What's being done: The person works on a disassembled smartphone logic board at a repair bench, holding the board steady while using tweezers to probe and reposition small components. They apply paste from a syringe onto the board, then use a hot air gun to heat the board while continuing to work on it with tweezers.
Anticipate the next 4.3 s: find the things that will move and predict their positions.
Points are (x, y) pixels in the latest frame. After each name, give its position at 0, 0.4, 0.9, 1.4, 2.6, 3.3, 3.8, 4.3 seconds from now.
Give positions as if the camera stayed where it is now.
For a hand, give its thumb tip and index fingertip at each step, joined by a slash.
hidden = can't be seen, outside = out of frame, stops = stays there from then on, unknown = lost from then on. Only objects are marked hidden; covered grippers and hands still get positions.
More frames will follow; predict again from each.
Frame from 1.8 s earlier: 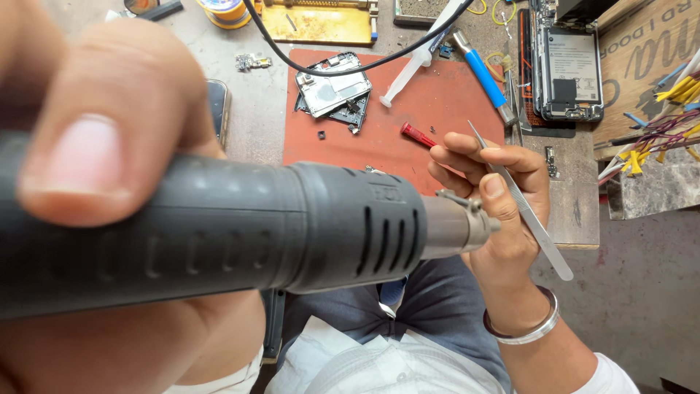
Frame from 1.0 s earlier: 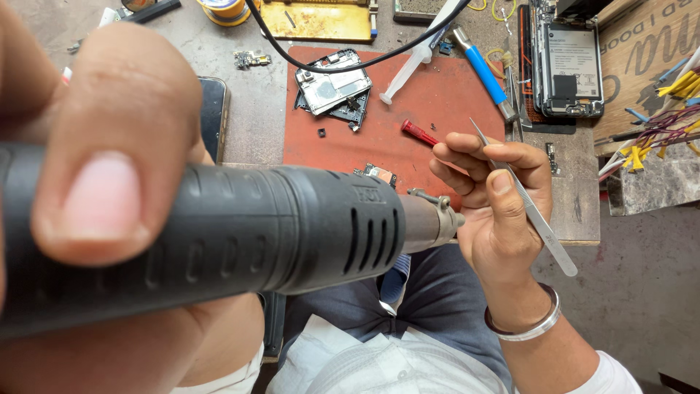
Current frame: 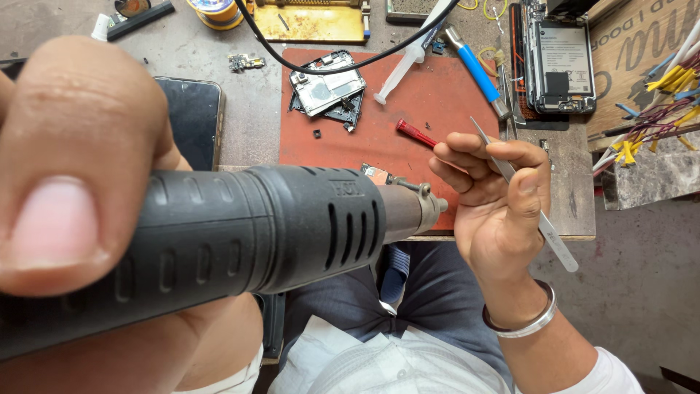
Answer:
black hot air gun: (197, 239) (208, 228) (141, 185) (347, 55) (420, 37) (409, 32) stops
silver metal tweezers: (529, 200) (529, 201) (527, 202) (523, 203) (512, 201) (510, 198) stops
left hand: (179, 168)/(73, 17) (193, 163)/(89, 15) (307, 148)/(226, 24) (417, 95)/outside (452, 139)/outside (446, 140)/outside (450, 137)/outside (443, 142)/outside
right hand: (529, 177)/(493, 156) (525, 176)/(504, 153) (517, 178)/(495, 155) (513, 176)/(491, 154) (496, 169)/(481, 141) (491, 167)/(476, 141) stops

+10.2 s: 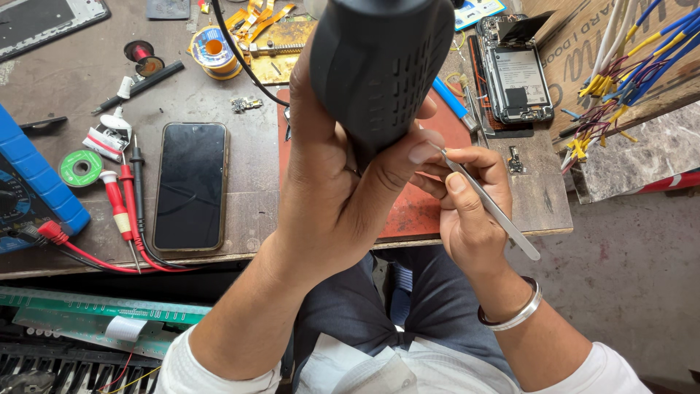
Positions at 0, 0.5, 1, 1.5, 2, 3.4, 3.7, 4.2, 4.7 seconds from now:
black hot air gun: (380, 74) (381, 77) (376, 74) (372, 75) (373, 75) (197, 97) (163, 101) (361, 86) (340, 87)
silver metal tweezers: (486, 199) (486, 200) (486, 199) (485, 199) (485, 199) (503, 162) (467, 182) (506, 169) (498, 179)
left hand: (419, 145)/(342, 43) (417, 149)/(344, 49) (416, 146)/(343, 49) (417, 146)/(341, 46) (417, 143)/(341, 51) (317, 161)/(276, 102) (291, 161)/(253, 107) (410, 153)/(332, 65) (400, 155)/(328, 80)
right hand: (455, 177)/(454, 152) (455, 177)/(453, 153) (455, 177)/(453, 153) (454, 177)/(453, 152) (455, 176)/(452, 153) (482, 197)/(492, 211) (466, 196)/(488, 204) (485, 206)/(458, 217) (443, 184)/(428, 179)

